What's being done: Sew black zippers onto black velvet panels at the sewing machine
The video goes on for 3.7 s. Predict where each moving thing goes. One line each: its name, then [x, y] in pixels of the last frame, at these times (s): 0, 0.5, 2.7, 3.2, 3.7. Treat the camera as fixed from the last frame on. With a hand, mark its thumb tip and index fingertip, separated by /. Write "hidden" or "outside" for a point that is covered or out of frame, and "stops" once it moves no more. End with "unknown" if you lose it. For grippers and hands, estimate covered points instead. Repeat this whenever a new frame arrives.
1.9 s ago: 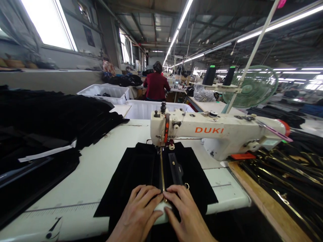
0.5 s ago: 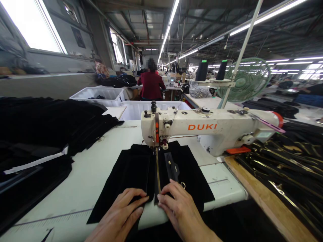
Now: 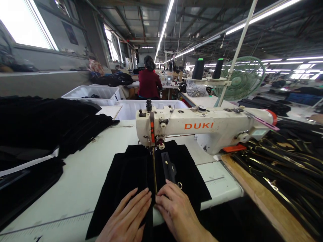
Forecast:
black velvet panel pair joined by a zipper: [151, 180] [151, 180] hidden hidden [144, 156]

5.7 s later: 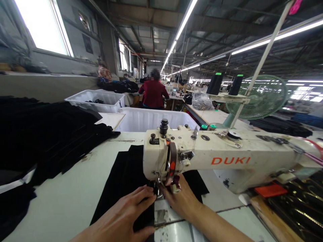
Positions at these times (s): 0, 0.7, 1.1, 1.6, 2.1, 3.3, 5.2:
black velvet panel pair joined by a zipper: [139, 182] [139, 180] [139, 176] [138, 172] [138, 170] hidden hidden
left hand: [150, 225]/[160, 196] [153, 209]/[159, 200] [152, 209]/[161, 195] [150, 202]/[158, 190] [150, 205]/[159, 186] outside unknown

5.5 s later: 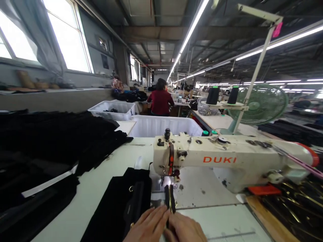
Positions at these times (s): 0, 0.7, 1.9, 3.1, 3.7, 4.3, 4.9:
black velvet panel with leather trim and gold ring: [124, 205] [130, 202] [134, 196] [137, 189] [136, 194] [133, 207] [132, 221]
black zipper with gold teeth: [170, 205] [164, 208] [165, 207] [166, 202] [167, 207] [179, 221] [169, 233]
left hand: [165, 230]/[170, 212] [148, 183]/[149, 182] [156, 218]/[165, 194] [156, 205]/[166, 182] [159, 210]/[166, 190] [136, 224]/[145, 210] outside
right hand: [170, 226]/[167, 222] [167, 209]/[162, 197] [166, 208]/[162, 198] [167, 195]/[163, 183] [174, 201]/[165, 190] [192, 229]/[183, 222] outside

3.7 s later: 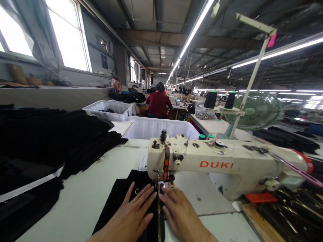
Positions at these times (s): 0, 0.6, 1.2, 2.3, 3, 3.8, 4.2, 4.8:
black velvet panel with leather trim and gold ring: [126, 202] [121, 217] [119, 233] [130, 207] [127, 200] [128, 203] [129, 209] [127, 197]
black zipper with gold teeth: [159, 216] [172, 234] outside [160, 206] [160, 211] [159, 230] [157, 234] [159, 213]
left hand: [150, 221]/[159, 197] [123, 238]/[135, 221] outside unknown
right hand: [168, 210]/[159, 198] outside/[176, 235] outside [156, 217]/[153, 212] [166, 191]/[158, 189] [165, 187]/[162, 183] [164, 185]/[161, 181] [167, 204]/[157, 196]

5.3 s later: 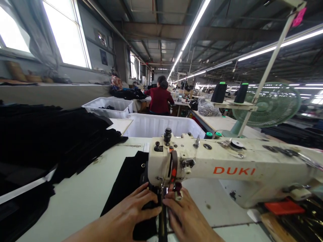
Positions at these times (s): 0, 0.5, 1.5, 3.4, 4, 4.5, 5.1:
black velvet panel with leather trim and gold ring: [131, 185] [132, 180] [129, 175] [205, 238] [204, 236] [200, 226] [200, 226]
black zipper with gold teeth: [163, 210] [163, 203] [161, 198] [162, 231] [165, 237] [165, 227] [165, 228]
plain black velvet panel: hidden hidden hidden [113, 231] [124, 234] [127, 225] [126, 226]
left hand: outside/[166, 210] [152, 228]/[167, 203] [153, 241]/[163, 198] outside/[153, 228] outside/[167, 221] outside/[165, 221] outside/[165, 222]
right hand: [172, 212]/[160, 203] [174, 209]/[160, 203] [175, 208]/[161, 194] outside/[159, 224] outside/[160, 225] outside/[163, 226] outside/[163, 228]

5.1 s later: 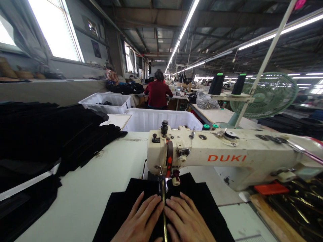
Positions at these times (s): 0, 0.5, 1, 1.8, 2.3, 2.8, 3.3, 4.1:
black velvet panel with leather trim and gold ring: [196, 207] [194, 201] [193, 197] [192, 195] [199, 224] [202, 233] stops
black zipper with gold teeth: [165, 210] [164, 208] [163, 204] [162, 202] [165, 227] [164, 235] [164, 226] [163, 223]
plain black velvet panel: [129, 210] [130, 205] [130, 199] [130, 197] [125, 240] [122, 241] [122, 237] [124, 230]
left hand: [159, 232]/[164, 205] [158, 222]/[164, 201] [155, 215]/[163, 192] [153, 209]/[163, 185] outside outside outside outside
right hand: [168, 221]/[162, 210] [167, 209]/[161, 196] [165, 198]/[159, 194] [169, 190]/[159, 185] outside outside outside outside

